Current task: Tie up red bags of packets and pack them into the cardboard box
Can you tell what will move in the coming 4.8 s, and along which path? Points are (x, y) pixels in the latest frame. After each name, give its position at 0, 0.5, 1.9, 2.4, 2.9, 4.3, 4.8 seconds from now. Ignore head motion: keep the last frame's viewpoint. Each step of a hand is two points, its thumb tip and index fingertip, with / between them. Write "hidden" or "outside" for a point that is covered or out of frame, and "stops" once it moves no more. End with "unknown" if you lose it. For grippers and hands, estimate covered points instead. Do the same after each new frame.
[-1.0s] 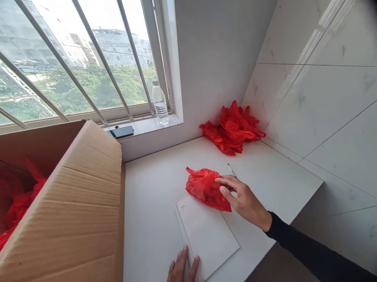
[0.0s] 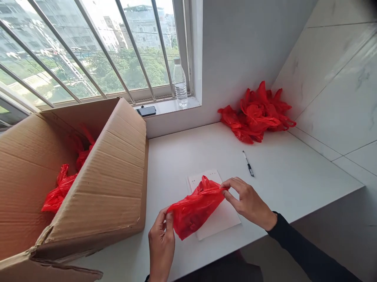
red plastic bag of packets: (196, 208) (202, 208) (201, 216) (202, 225) (203, 222) hidden hidden
left hand: (174, 212)/(177, 204) (182, 207)/(185, 203) (181, 214)/(186, 208) (163, 216)/(181, 207) (184, 217)/(181, 237) unknown
right hand: (224, 192)/(221, 193) (229, 191)/(230, 198) (219, 215)/(219, 224) (209, 218)/(201, 220) (209, 214)/(202, 214) unknown

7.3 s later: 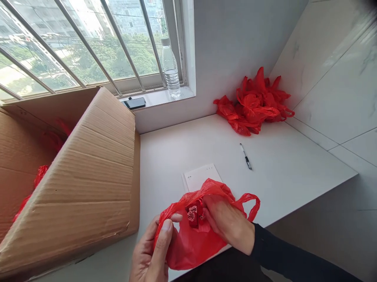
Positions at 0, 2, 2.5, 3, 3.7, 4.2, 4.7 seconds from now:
red plastic bag of packets: (197, 225) (202, 225) (202, 216) (204, 216) (218, 212) (212, 215) (206, 217)
right hand: (209, 212)/(203, 206) (220, 212)/(205, 200) (248, 192)/(244, 174) (258, 193)/(259, 200) (216, 204)/(214, 203) (214, 188)/(208, 192) (215, 206)/(207, 208)

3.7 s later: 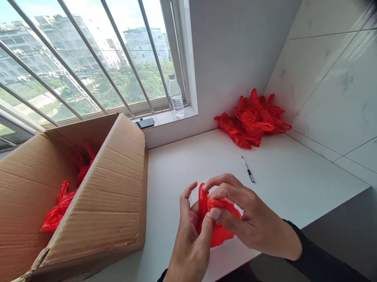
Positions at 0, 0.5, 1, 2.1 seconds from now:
red plastic bag of packets: (217, 219) (212, 224) (208, 226) (212, 228)
left hand: (214, 204)/(199, 185) (205, 202)/(213, 214) (198, 198)/(207, 196) (191, 216)/(207, 200)
right hand: (214, 212)/(212, 211) (214, 199)/(208, 202) (215, 216)/(208, 217) (204, 202)/(205, 211)

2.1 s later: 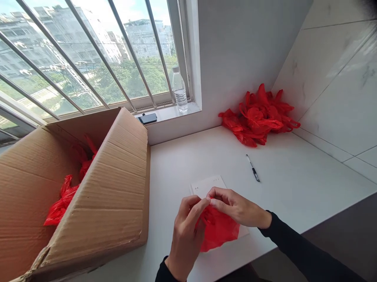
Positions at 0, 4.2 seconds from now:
left hand: (195, 215)/(213, 199) (174, 226)/(176, 231)

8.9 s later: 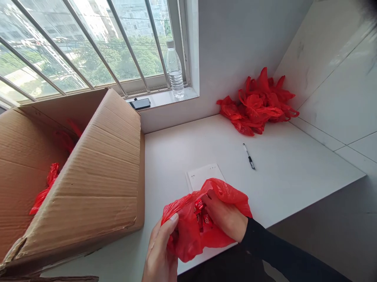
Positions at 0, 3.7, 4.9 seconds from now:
red plastic bag of packets: (201, 219) (218, 204) (204, 209)
left hand: (180, 216)/(179, 204) (177, 208)/(167, 214) (224, 195)/(221, 205)
right hand: (204, 203)/(201, 211) (268, 183)/(262, 181) (204, 191)/(192, 191)

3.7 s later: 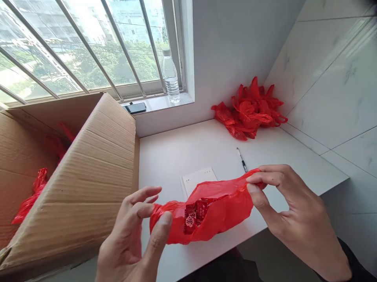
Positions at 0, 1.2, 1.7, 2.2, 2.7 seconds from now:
red plastic bag of packets: (209, 210) (195, 214) (193, 214) (201, 212) (200, 210)
left hand: (169, 215)/(160, 221) (215, 201)/(213, 211) (197, 189)/(196, 199) (178, 196)/(193, 183) (168, 227)/(170, 209)
right hand: (256, 188)/(250, 186) (195, 197)/(183, 197) (200, 187)/(191, 182) (191, 187)/(184, 187) (224, 181)/(224, 188)

